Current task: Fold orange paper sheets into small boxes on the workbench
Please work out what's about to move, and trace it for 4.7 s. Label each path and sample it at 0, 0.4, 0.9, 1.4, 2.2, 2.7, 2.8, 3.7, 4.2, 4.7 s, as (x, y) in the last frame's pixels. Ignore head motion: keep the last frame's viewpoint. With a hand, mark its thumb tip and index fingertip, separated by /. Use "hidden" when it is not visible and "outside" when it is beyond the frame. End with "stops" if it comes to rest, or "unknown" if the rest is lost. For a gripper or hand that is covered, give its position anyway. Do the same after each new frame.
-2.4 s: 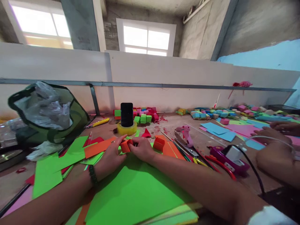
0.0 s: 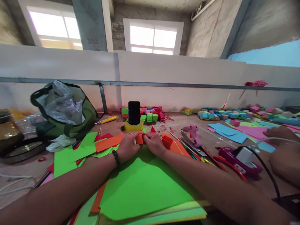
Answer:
right hand: (144, 136)/(147, 143) (143, 136)/(146, 143) (143, 136)/(146, 143) (144, 137)/(147, 143) (144, 138)/(143, 141) (144, 138)/(144, 142) (144, 138)/(144, 143) (144, 139)/(144, 144) (143, 140)/(144, 145) (144, 142)/(144, 147)

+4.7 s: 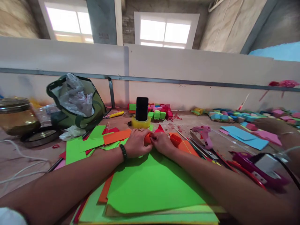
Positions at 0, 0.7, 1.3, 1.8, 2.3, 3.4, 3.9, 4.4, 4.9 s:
small orange paper box with flap: (148, 139) (148, 139) (168, 127) (186, 148) (185, 150) (185, 148) (173, 143) stops
small orange paper box: (176, 140) (176, 140) (176, 140) (176, 140) (170, 140) (155, 142) (153, 147) stops
rectangular orange paper strip: (117, 136) (117, 136) (117, 136) (117, 136) (117, 136) (117, 136) (117, 136) (122, 137) (162, 179)
left hand: (150, 144)/(152, 135) (153, 147)/(155, 131) (142, 131)/(146, 125) (147, 138)/(153, 138) (153, 138)/(155, 134) (159, 152)/(155, 142) (146, 129)/(144, 133) (128, 133)/(124, 135) (150, 191)/(152, 193)
right hand: (151, 139)/(150, 144) (151, 137)/(150, 139) (171, 124)/(170, 127) (190, 140)/(188, 141) (172, 135)/(172, 137) (184, 139)/(189, 138) (178, 142)/(174, 139) (179, 188)/(167, 182) (177, 190)/(170, 191)

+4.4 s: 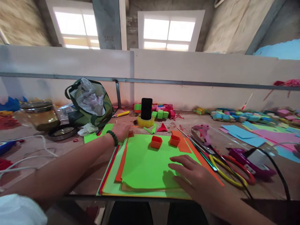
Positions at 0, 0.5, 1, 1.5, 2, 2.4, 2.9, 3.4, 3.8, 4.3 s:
rectangular orange paper strip: (130, 134) (164, 167) (163, 168) (165, 164) (164, 165) (165, 166) (165, 165) (167, 165) (164, 164) (163, 164)
left hand: (136, 130)/(132, 132) (155, 176)/(156, 178) (148, 173)/(149, 174) (153, 161)/(149, 167) (152, 161)/(151, 160) (151, 159)/(152, 157) (151, 159)/(152, 157) (150, 160)/(159, 158) (155, 167)/(162, 168) (143, 172)/(145, 178)
right hand: (178, 173)/(169, 169) (177, 174)/(171, 176) (182, 176)/(177, 174) (178, 164)/(177, 167) (176, 162)/(178, 161) (176, 160)/(177, 159) (174, 159)/(175, 156) (177, 161)/(176, 149) (175, 172)/(166, 170) (186, 174)/(175, 175)

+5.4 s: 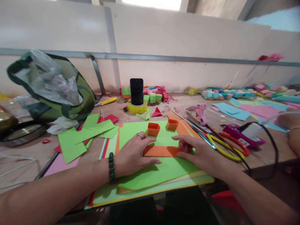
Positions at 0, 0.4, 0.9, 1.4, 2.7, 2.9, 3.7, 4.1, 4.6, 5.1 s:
rectangular orange paper strip: (162, 151) (164, 151) (165, 161) (162, 158) (164, 158) (164, 156) (163, 156) (162, 157) (168, 161) (158, 172)
left hand: (160, 162)/(156, 141) (154, 153)/(159, 146) (156, 166)/(155, 169) (151, 162)/(148, 171) (148, 158)/(153, 155) (147, 162)/(164, 164) (146, 172)/(151, 173) (151, 176)/(146, 180) (150, 161)/(143, 161) (153, 169)/(159, 166)
right hand: (176, 152)/(172, 140) (184, 152)/(177, 152) (186, 166)/(174, 162) (182, 162)/(181, 167) (180, 159)/(181, 158) (181, 158)/(175, 156) (195, 167)/(180, 168) (189, 168)/(176, 170) (175, 152)/(172, 143) (187, 182)/(171, 167)

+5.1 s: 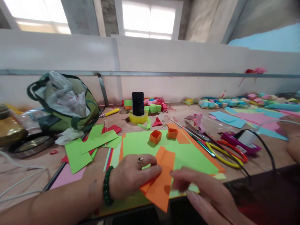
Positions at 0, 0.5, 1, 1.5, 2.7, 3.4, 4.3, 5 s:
rectangular orange paper strip: (160, 178) (163, 171) (164, 170) (166, 166) (165, 166) (167, 165) (164, 166) (147, 147)
left hand: (155, 175)/(161, 173) (146, 183)/(164, 168) (162, 183)/(158, 180) (155, 166)/(154, 172) (152, 167)/(148, 173) (148, 183)/(148, 190) (152, 165)/(150, 168) (164, 138)/(160, 148)
right hand: (186, 185)/(171, 172) (180, 167)/(176, 170) (180, 170)/(175, 172) (178, 164)/(181, 168) (176, 163)/(183, 167) (191, 169)/(181, 172) (173, 163)/(173, 157) (158, 138)/(154, 132)

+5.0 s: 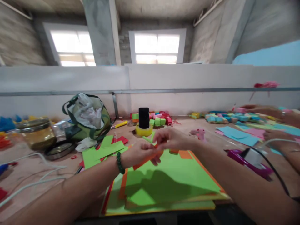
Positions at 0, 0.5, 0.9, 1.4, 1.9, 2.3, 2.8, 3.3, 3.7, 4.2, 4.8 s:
rectangular orange paper strip: (148, 158) (156, 148) (158, 136) (155, 151) (156, 152) (158, 138) (143, 137) (141, 134) (142, 147) (147, 158) (148, 139)
left hand: (162, 151)/(160, 161) (161, 148)/(160, 154) (160, 149)/(161, 153) (160, 151)/(160, 157) (162, 153)/(161, 158) (160, 152)/(159, 159) (150, 140)/(151, 143) (149, 142)/(150, 145) (140, 134)/(141, 136) (145, 137)/(145, 139) (154, 146)/(151, 150)
right hand: (157, 150)/(155, 145) (159, 131)/(163, 135) (152, 144)/(155, 148) (152, 144)/(158, 147) (155, 143)/(160, 150) (158, 128)/(164, 136) (154, 137)/(151, 134) (150, 153)/(145, 151) (150, 161)/(144, 162) (150, 157)/(145, 158) (159, 139)/(152, 137)

